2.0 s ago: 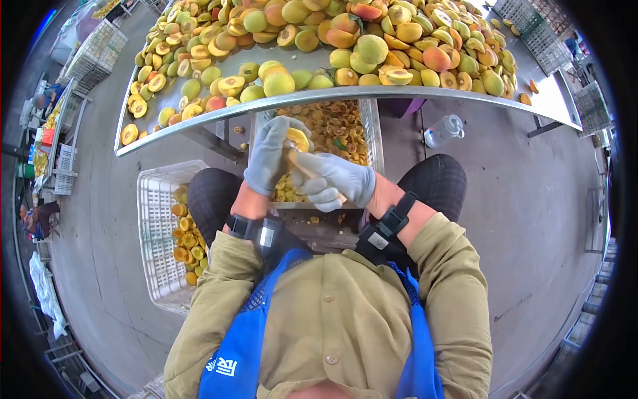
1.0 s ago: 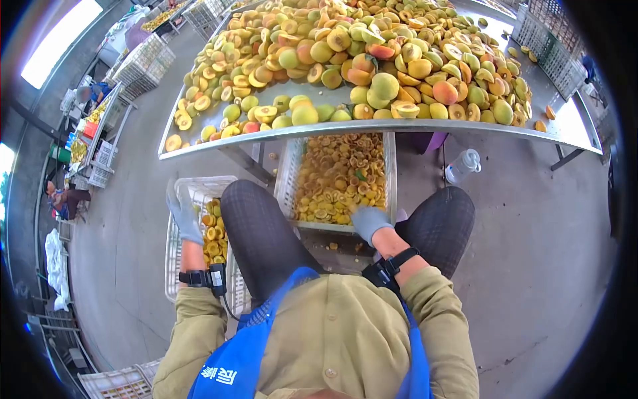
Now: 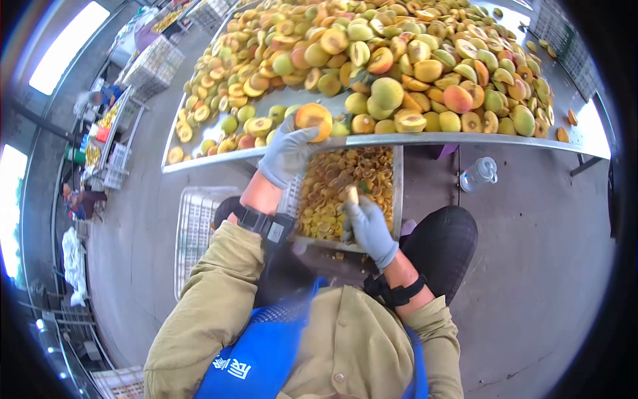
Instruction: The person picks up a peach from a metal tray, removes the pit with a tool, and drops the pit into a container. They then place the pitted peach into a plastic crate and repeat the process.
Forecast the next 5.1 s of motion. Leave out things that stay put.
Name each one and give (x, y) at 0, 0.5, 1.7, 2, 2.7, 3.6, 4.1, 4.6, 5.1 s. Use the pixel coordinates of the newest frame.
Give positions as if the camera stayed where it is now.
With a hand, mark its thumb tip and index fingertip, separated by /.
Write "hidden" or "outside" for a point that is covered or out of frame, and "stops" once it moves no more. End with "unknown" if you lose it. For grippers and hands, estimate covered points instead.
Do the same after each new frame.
wooden-handled pitting tool: (352, 197) (310, 186) (312, 212) (308, 205) (348, 214) (359, 200) (301, 191) (295, 187) (289, 216)
orange peach half: (313, 122) (286, 175) (301, 187) (304, 179) hidden hidden hidden hidden hidden
pale yellow peach half: hidden hidden (327, 108) (327, 108) (327, 108) (307, 126) (285, 175) (283, 173) (293, 189)
left hand: (314, 126)/(314, 107) (260, 163)/(286, 148) (292, 167)/(311, 172) (287, 162)/(309, 166) (183, 196)/(177, 184) (311, 123)/(309, 111) (256, 160)/(279, 155) (251, 161)/(275, 155) (269, 167)/(297, 172)
right hand: (349, 201)/(345, 211) (302, 200)/(310, 200) (311, 203)/(310, 228) (315, 196)/(302, 217) (343, 208)/(339, 222) (357, 201)/(352, 214) (292, 206)/(306, 207) (285, 202)/(300, 200) (294, 206)/(288, 233)

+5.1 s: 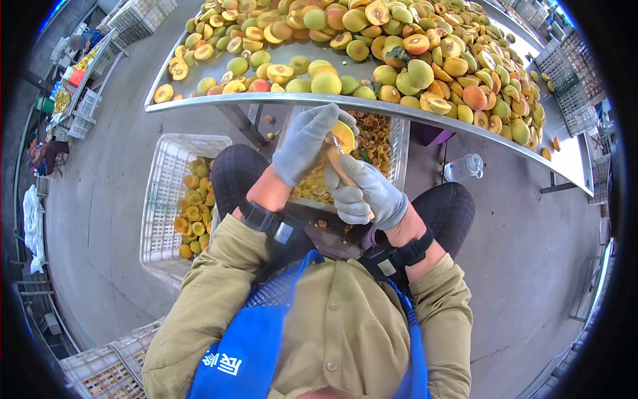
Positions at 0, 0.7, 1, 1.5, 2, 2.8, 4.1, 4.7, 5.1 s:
wooden-handled pitting tool: (339, 164) (354, 188) (360, 193) (364, 179) (366, 145) (350, 150) (365, 172) (395, 167) (394, 161)
yellow-green peach half: (386, 75) (386, 75) (386, 75) (374, 56) (345, 121) (349, 127) (230, 122) hidden hidden
left hand: (330, 106)/(349, 120) (242, 113)/(235, 96) (382, 73)/(374, 57) (378, 63)/(366, 42) (326, 97)/(346, 94) (337, 100)/(349, 108) (214, 110)/(221, 100) (412, 53)/(413, 37) (429, 64)/(419, 44)
right hand: (347, 153)/(335, 183) (350, 197)/(350, 203) (359, 200)/(363, 200) (361, 187)/(367, 189) (362, 160)/(360, 168) (341, 160)/(341, 176) (374, 163)/(354, 183) (391, 167)/(382, 171) (391, 166)/(381, 170)

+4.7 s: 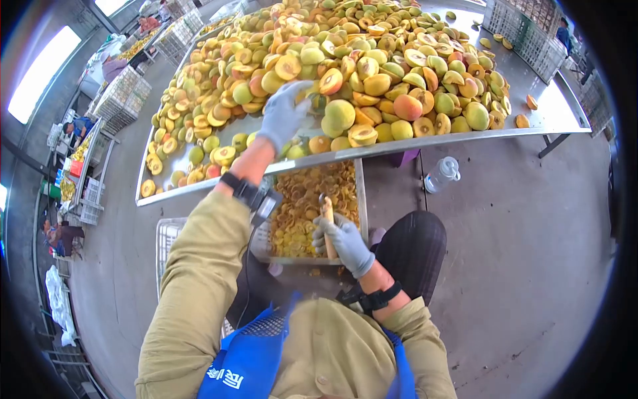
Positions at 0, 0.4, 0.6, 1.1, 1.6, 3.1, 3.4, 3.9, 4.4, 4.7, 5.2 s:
wooden-handled pitting tool: (328, 216) (328, 210) (340, 207) (287, 213) (269, 216) (301, 231) (321, 214) (317, 213) (286, 199) (272, 199) (272, 200)
red-blushed peach half: (331, 81) (337, 86) (325, 78) (256, 198) (251, 205) hidden hidden hidden hidden hidden hidden
yellow-orange peach half: (288, 68) (288, 68) (288, 68) (288, 68) (288, 68) (288, 68) (288, 68) (278, 66) (262, 179) (258, 185) (253, 187)
left hand: (309, 103)/(307, 85) (348, 96)/(334, 79) (333, 81)/(323, 69) (233, 183)/(254, 178) (224, 196)/(241, 186) (164, 228)/(157, 217) (260, 102)/(252, 90) (286, 85)/(282, 69) (235, 171)/(258, 160) (228, 178)/(250, 166) (225, 180)/(245, 169)
right hand: (321, 219)/(319, 223) (323, 217)/(319, 222) (335, 214)/(330, 219) (278, 230)/(288, 229) (264, 230)/(275, 227) (302, 225)/(295, 245) (320, 207)/(311, 224) (313, 212)/(309, 227) (279, 208)/(284, 216) (263, 210)/(272, 212) (264, 214)/(274, 214)

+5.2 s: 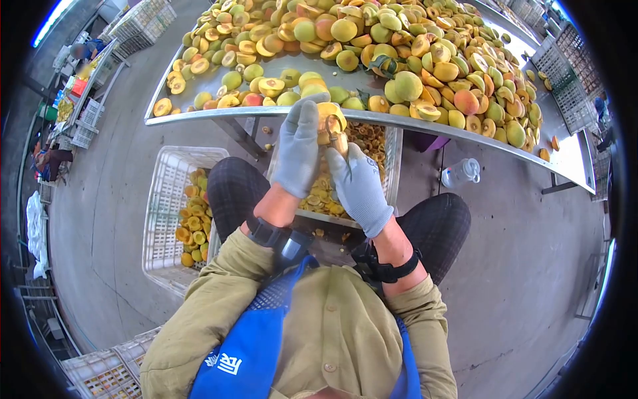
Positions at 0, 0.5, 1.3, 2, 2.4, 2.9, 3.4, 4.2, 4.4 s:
wooden-handled pitting tool: (340, 143) (326, 155) (352, 181) (363, 168) (348, 165) (358, 168) (379, 146) (341, 149) (334, 152)
golden peach half: (332, 51) (332, 51) (332, 51) (332, 51) (332, 51) (333, 53) (339, 75) (336, 127) (330, 132)
left hand: (307, 103)/(325, 100) (318, 113)/(326, 115) (224, 123)/(221, 105) (300, 60)/(305, 37) (216, 75)/(210, 54) (335, 57)/(335, 46) (342, 70)/(343, 61) (313, 106)/(331, 106) (313, 113)/(326, 113)
right hand: (330, 155)/(335, 159) (327, 154)/(318, 178) (355, 171)/(341, 192) (358, 169)/(349, 184) (343, 165)/(337, 181) (354, 171)/(348, 182) (372, 155)/(369, 162) (331, 160)/(328, 170) (325, 162)/(326, 172)

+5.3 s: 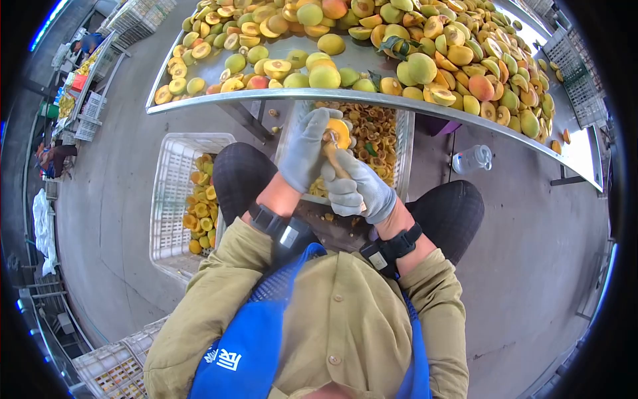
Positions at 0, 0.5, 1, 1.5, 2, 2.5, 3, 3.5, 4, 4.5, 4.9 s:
wooden-handled pitting tool: (335, 160) (337, 164) (351, 178) (361, 177) (360, 170) (362, 174) (355, 171) (374, 152) (346, 132) (337, 140) (360, 157)
large yellow-green peach half: (324, 78) (324, 78) (324, 78) (327, 74) (314, 62) (201, 72) (166, 95) stops
deep yellow peach half: (321, 66) (321, 66) (321, 66) (321, 66) (321, 66) (321, 66) (321, 66) (327, 80) (336, 110) (335, 117) (323, 118)
left hand: (322, 113)/(337, 117) (308, 102)/(327, 104) (164, 161)/(164, 152) (334, 79)/(315, 65) (315, 85)/(303, 48) (212, 76)/(196, 63) (235, 53)/(230, 40) (326, 85)/(329, 71) (329, 105)/(336, 86) (310, 93)/(336, 94) (317, 102)/(330, 102)
right hand: (342, 149)/(329, 175) (351, 153)/(331, 179) (352, 188)/(354, 192) (359, 185)/(367, 187) (356, 179)/(360, 185) (358, 181)/(360, 187) (354, 180)/(356, 185) (371, 163)/(368, 171) (342, 148)/(344, 162) (330, 153)/(326, 169) (374, 150)/(354, 171)

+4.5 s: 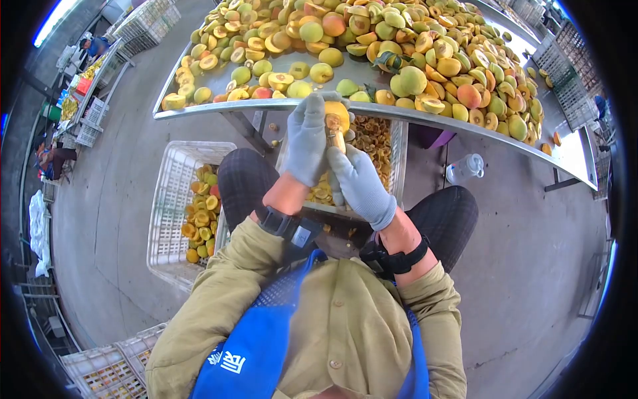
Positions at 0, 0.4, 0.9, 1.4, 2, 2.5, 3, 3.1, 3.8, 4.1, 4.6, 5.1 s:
wooden-handled pitting tool: (337, 140) (358, 154) (364, 177) (372, 168) (356, 136) (351, 138) (342, 143) (344, 141) (334, 141) (327, 139) (334, 159) (324, 160)
lemon-yellow peach half: (299, 91) (299, 91) (299, 91) (312, 83) (341, 114) (350, 118) (343, 121) (341, 123) (334, 123) (327, 123) (336, 143) (330, 135)
left hand: (315, 95)/(336, 98) (318, 108)/(330, 109) (233, 101)/(228, 94) (318, 93)/(312, 73) (318, 95)/(338, 95) (333, 97)/(347, 98) (335, 104)/(339, 106) (331, 106)/(337, 107) (318, 107)/(328, 108) (312, 113)/(322, 112) (336, 128)/(343, 133) (322, 113)/(341, 126)
right hand: (331, 150)/(327, 166) (370, 148)/(353, 166) (369, 167)/(355, 185) (375, 164)/(362, 182) (352, 145)/(352, 163) (344, 149)/(343, 164) (335, 148)/(336, 165) (342, 142)/(333, 171) (337, 139)/(327, 160) (324, 139)/(321, 161) (330, 154)/(331, 183) (332, 151)/(319, 171)

